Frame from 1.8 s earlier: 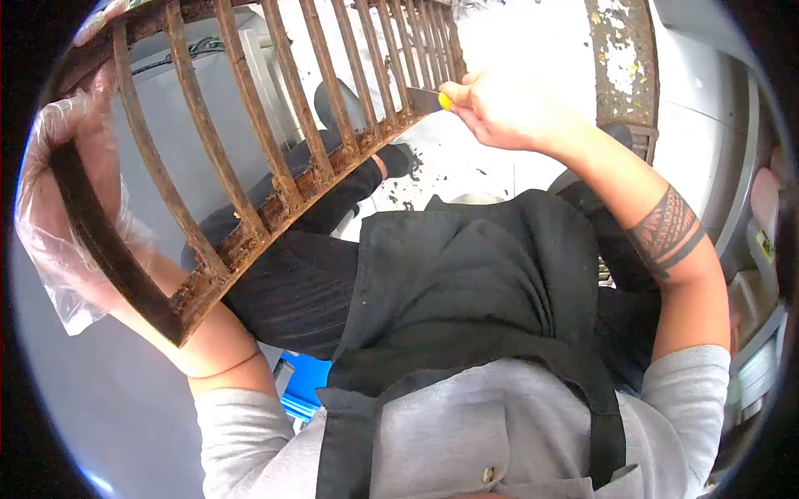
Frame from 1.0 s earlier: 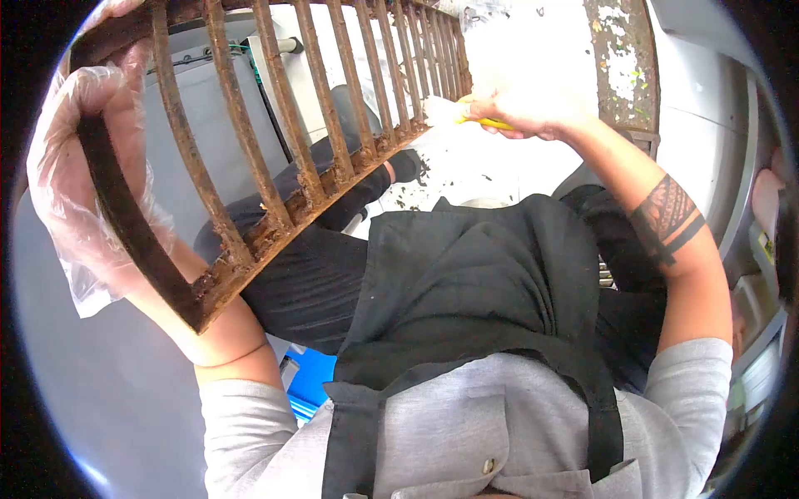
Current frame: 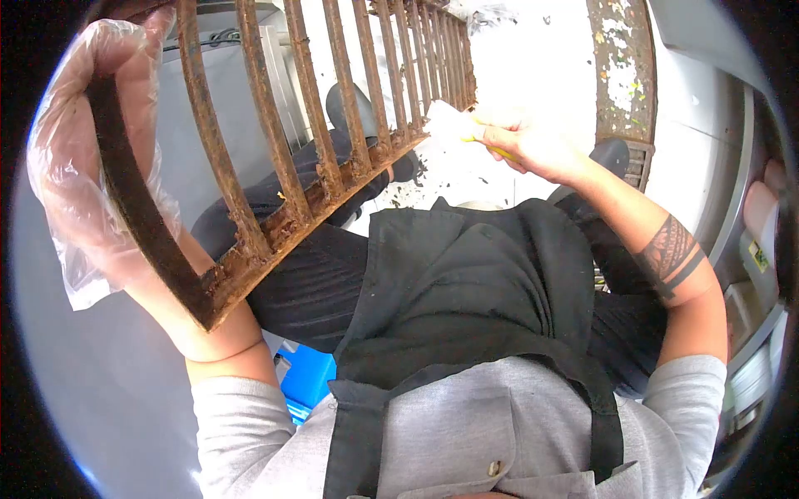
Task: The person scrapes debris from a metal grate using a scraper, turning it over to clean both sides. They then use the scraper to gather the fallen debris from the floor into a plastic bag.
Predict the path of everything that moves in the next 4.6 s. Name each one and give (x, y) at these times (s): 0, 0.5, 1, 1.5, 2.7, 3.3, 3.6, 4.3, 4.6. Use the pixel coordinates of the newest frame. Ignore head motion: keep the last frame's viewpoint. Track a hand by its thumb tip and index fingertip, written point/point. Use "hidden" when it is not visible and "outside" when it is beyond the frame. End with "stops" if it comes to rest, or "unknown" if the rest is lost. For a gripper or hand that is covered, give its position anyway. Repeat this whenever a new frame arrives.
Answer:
rusty metal grate: (308, 81) (307, 74) (292, 83) (247, 102) (239, 108) (277, 92) (285, 118) (251, 152) (254, 138)
yellow-handled scraper: (472, 133) (458, 129) (441, 136) (400, 154) (400, 149) (399, 147) (397, 166) (388, 199) (396, 184)
left hand: (74, 81)/(127, 27) (87, 55)/(131, 32) (90, 76)/(125, 49) (75, 87)/(119, 48) (82, 119)/(137, 51) (111, 34)/(139, 14) (148, 1)/outside unknown
right hand: (478, 137)/(470, 146) (464, 130)/(456, 132) (456, 144)/(442, 132) (431, 159)/(438, 152) (424, 155)/(435, 151) (419, 154)/(397, 137) (409, 172)/(397, 171) (430, 204)/(408, 168) (422, 195)/(433, 192)

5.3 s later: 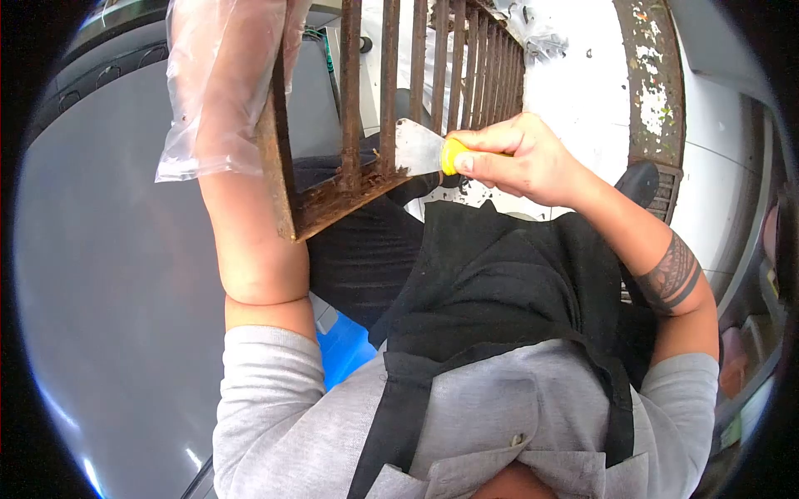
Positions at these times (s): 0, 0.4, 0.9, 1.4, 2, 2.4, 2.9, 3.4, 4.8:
rusty metal grate: (416, 69) (395, 70) (396, 66) (397, 72) (434, 90) (432, 90) (407, 92) (415, 101) (435, 113)
yellow-handled scraper: (449, 155) (475, 149) (456, 157) (437, 158) (515, 162) (584, 114) (610, 21) outside (508, 153)
right hand: (461, 162)/(446, 157) (489, 157)/(482, 157) (481, 172)/(475, 152) (449, 175)/(433, 152) (526, 176)/(504, 176) (580, 149)/(598, 105) (591, 69)/(627, 17) outside (531, 183)/(526, 140)

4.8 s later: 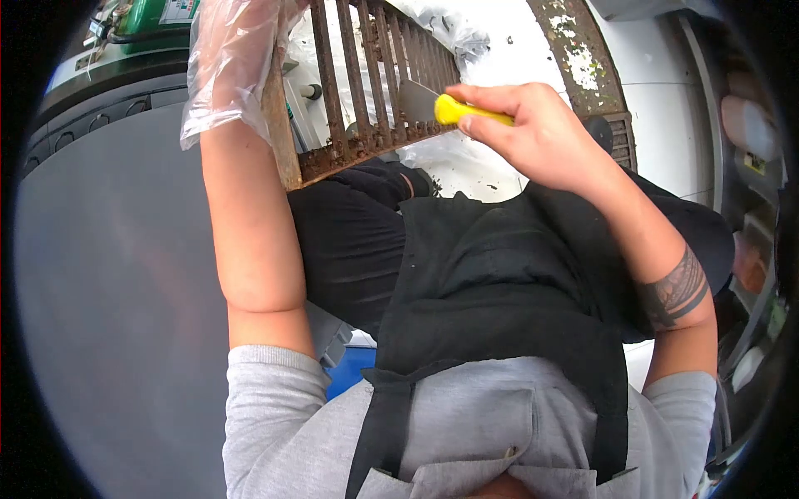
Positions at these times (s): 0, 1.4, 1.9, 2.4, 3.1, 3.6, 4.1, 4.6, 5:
rusty metal grate: (375, 77) (371, 72) (362, 79) (373, 88) (363, 85) (357, 86) (367, 93) (370, 92) (376, 77)
yellow-handled scraper: (446, 109) (408, 102) (422, 108) (427, 74) (429, 35) outside (385, 26) (395, 58) (427, 93)
right hand: (471, 122)/(458, 97) (447, 109)/(446, 105) (450, 119)/(441, 95) (450, 86)/(448, 58) (458, 41)/(456, 26) outside outside outside (467, 44)/(460, 55)

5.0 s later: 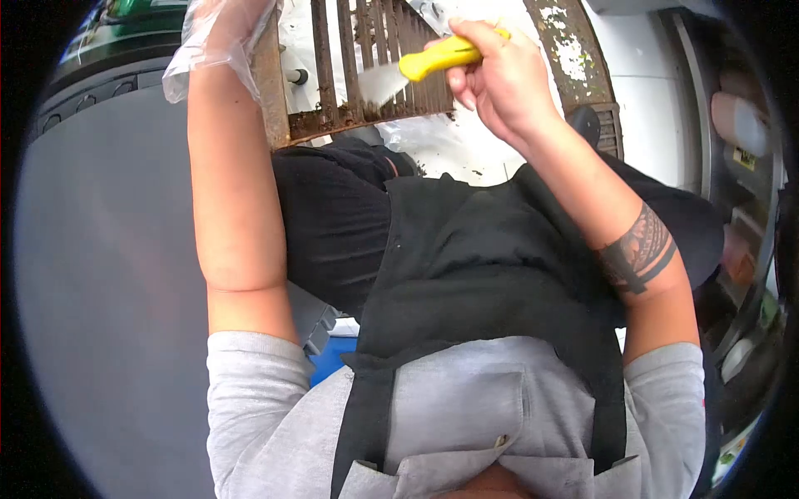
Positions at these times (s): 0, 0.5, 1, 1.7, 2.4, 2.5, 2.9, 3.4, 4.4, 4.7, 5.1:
rusty metal grate: (365, 50) (354, 55) (359, 43) (365, 41) (377, 37) (377, 32) (379, 34) (375, 38) (391, 27) (408, 13) (399, 36)
yellow-handled scraper: (415, 67) (439, 72) outside outside outside outside outside outside (450, 116) (441, 44) (455, 1)
right hand: (456, 21)/(449, 31) (482, 91)/(468, 89) (473, 8)/outside (468, 15)/outside outside outside outside outside (501, 205)/(459, 144) (477, 123)/(459, 84) (502, 52)/(464, 26)

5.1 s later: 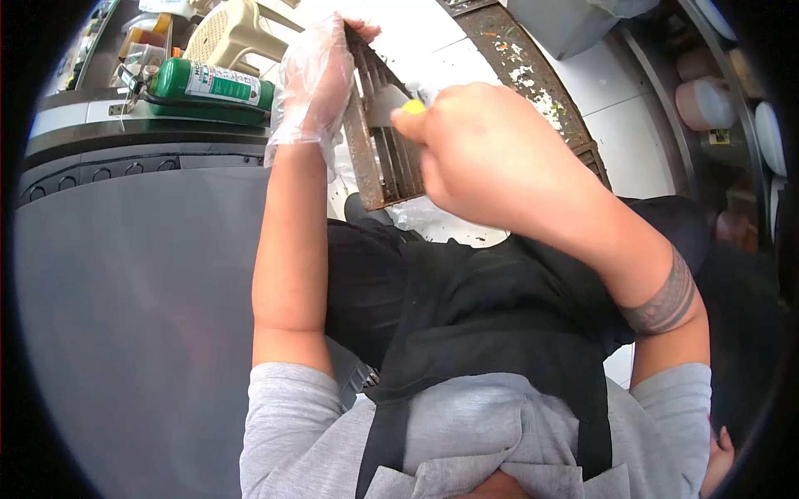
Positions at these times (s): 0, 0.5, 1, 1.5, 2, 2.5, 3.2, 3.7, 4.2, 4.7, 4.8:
rusty metal grate: (383, 135) (392, 141) (402, 138) (376, 137) (363, 142) (376, 148) (375, 150) (364, 144) (370, 145) stops
yellow-handled scraper: (407, 110) (385, 57) (378, 58) (438, 174) (403, 183) (385, 103) (408, 97) (378, 109) (362, 94) (390, 77) (367, 99)
left hand: (335, 19)/(366, 31) (342, 13)/(377, 31) (339, 15)/(375, 29) (315, 28)/(337, 33) (304, 69)/(317, 52) (319, 77)/(334, 56) (313, 77)/(323, 55) (307, 77)/(319, 60) (315, 64)/(323, 54) stops
right hand: (441, 138)/(418, 125) (414, 91)/(405, 89) (423, 81)/(403, 64) (453, 190)/(441, 182) (402, 177)/(404, 172) (393, 106)/(389, 115) (415, 100)/(408, 111) (382, 105)/(378, 119) (371, 108)/(374, 103) (401, 79)/(393, 96) (382, 92)/(384, 114)

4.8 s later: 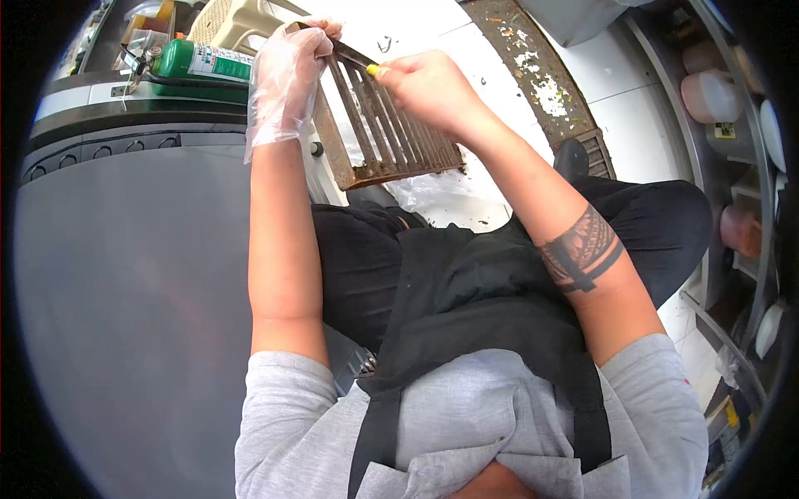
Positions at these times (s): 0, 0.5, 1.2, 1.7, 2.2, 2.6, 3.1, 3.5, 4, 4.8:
rusty metal grate: (381, 115) (379, 114) (390, 106) (392, 118) (374, 113) (374, 118) (371, 118) (372, 117) (379, 132) (368, 119)
yellow-handled scraper: (372, 70) (361, 60) (427, 35) (442, 114) (410, 98) (435, 81) (437, 93) (480, 109) (513, 139) (445, 135)
left hand: (318, 39)/(326, 30) (323, 15)/(335, 15) (307, 2)/(342, 9) (324, 14)/(335, 16) (306, 49)/(326, 34) (304, 49)/(325, 30) (299, 57)/(318, 32) (289, 55)/(296, 42) (304, 47)/(306, 36) (281, 72)/(285, 69)
right hand: (388, 63)/(390, 85) (371, 64)/(371, 83) (432, 35)/(417, 46) (449, 119)/(443, 119) (416, 100)/(414, 107) (432, 76)/(427, 83) (434, 92)/(439, 105) (480, 117)/(484, 123) (518, 141)/(523, 141) (449, 135)/(451, 140)

